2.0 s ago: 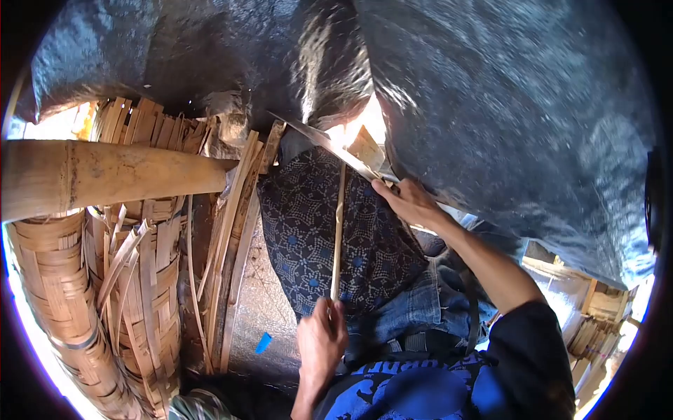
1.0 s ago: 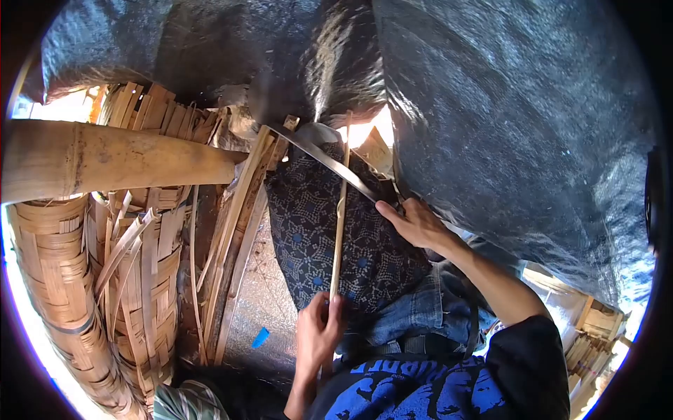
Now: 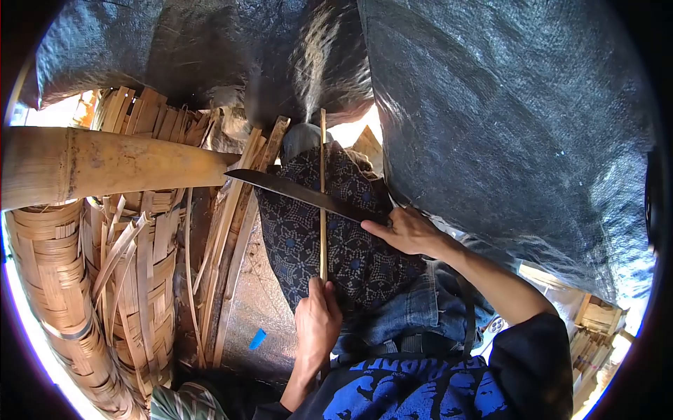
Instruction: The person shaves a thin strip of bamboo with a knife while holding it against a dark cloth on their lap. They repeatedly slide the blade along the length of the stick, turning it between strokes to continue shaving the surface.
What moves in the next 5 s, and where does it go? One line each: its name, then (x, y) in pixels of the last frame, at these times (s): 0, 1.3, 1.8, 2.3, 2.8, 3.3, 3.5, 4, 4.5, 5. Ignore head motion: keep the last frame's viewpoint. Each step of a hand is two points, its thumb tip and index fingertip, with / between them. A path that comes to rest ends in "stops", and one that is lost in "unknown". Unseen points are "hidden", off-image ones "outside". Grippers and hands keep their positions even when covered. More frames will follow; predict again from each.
long steel knife: (316, 198) (329, 203) (334, 169) (329, 186) (326, 202) (328, 183) (326, 205) (327, 210) (322, 206) (335, 155)
thin bamboo strip: (323, 236) (328, 229) (327, 252) (330, 221) (331, 227) (332, 230) (330, 246) (328, 237) (327, 252) (326, 251)
left hand: (328, 285)/(323, 292) (324, 263)/(330, 276) (325, 307)/(328, 319) (332, 256)/(328, 266) (335, 271)/(329, 277) (328, 283)/(333, 298) (323, 297)/(328, 314) (324, 272)/(329, 290) (323, 290)/(332, 307) (321, 298)/(332, 315)
right hand: (367, 228)/(400, 233) (391, 235)/(429, 237) (375, 200)/(409, 214) (388, 222)/(417, 235) (377, 227)/(411, 235) (383, 222)/(413, 235) (384, 236)/(418, 242) (388, 245)/(422, 250) (376, 239)/(409, 243) (371, 192)/(397, 215)

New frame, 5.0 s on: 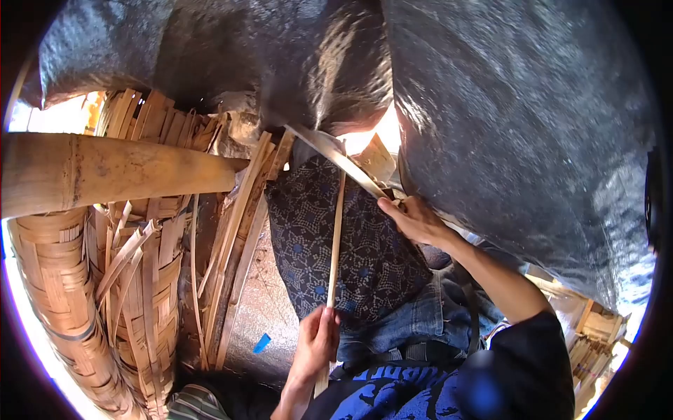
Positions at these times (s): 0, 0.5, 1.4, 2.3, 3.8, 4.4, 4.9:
long steel knife: (345, 164) (337, 198) (326, 232) (327, 234) (332, 202) (336, 237) (327, 244)
thin bamboo strip: (334, 260) (337, 243) (333, 246) (333, 241) (334, 248) (337, 240) (334, 246)
left hand: (329, 307)/(339, 324) (329, 274)/(348, 280) (330, 286)/(341, 305) (317, 278)/(322, 302) (320, 287)/(337, 307) (326, 263)/(333, 292) (325, 273)/(333, 301)
right hand: (380, 202)/(405, 225) (386, 238)/(416, 249) (384, 264)/(423, 268) (391, 269)/(423, 281) (387, 238)/(412, 248) (399, 269)/(428, 277) (394, 278)/(420, 272)

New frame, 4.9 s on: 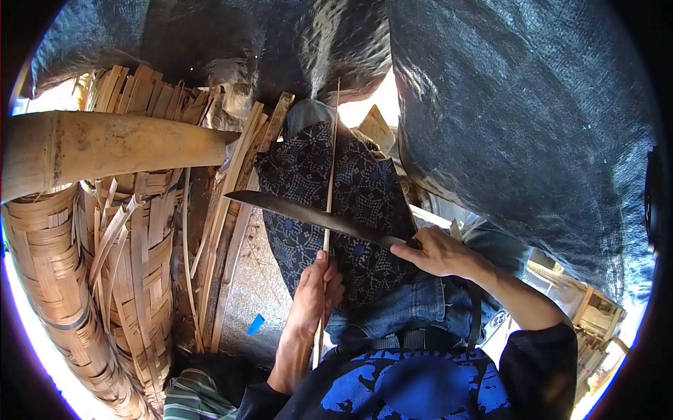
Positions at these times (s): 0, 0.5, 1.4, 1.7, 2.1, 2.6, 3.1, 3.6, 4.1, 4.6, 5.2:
long steel knife: (322, 218) (324, 183) (319, 204) (320, 178) (331, 121) (335, 200) (332, 212) (339, 216) (350, 140) (333, 194) (323, 201)
thin bamboo strip: (328, 220) (327, 220) (333, 228) (333, 234) (326, 231) (334, 207) (339, 209) (343, 224) (345, 230) (341, 211) (326, 216)
left hand: (318, 250)/(327, 280) (318, 247)/(326, 277) (326, 252)/(333, 280) (323, 261)/(333, 291) (324, 271)/(335, 291) (336, 243)/(329, 255) (337, 244)/(337, 260) (346, 255)/(339, 268) (344, 274)/(337, 285) (329, 235)/(349, 258) (314, 240)/(333, 263)
right hand: (394, 257)/(421, 251) (387, 224)/(419, 243) (380, 238)/(415, 243) (375, 214)/(407, 222) (381, 172)/(412, 199) (397, 238)/(425, 249) (402, 243)/(424, 251) (402, 245)/(415, 250) (384, 178)/(407, 198) (401, 231)/(419, 247) (384, 232)/(394, 231)

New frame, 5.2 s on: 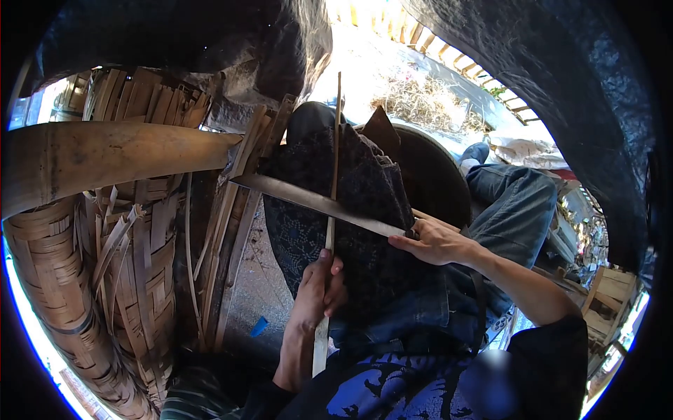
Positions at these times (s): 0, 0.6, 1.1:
long steel knife: (328, 207) (337, 154) (342, 202)
thin bamboo strip: (331, 224) (333, 245) (346, 213)
left hand: (319, 249)/(338, 271) (323, 291)/(338, 314) (342, 243)/(353, 249)
right hand: (390, 240)/(399, 237) (383, 189)/(408, 203) (414, 239)/(422, 233)

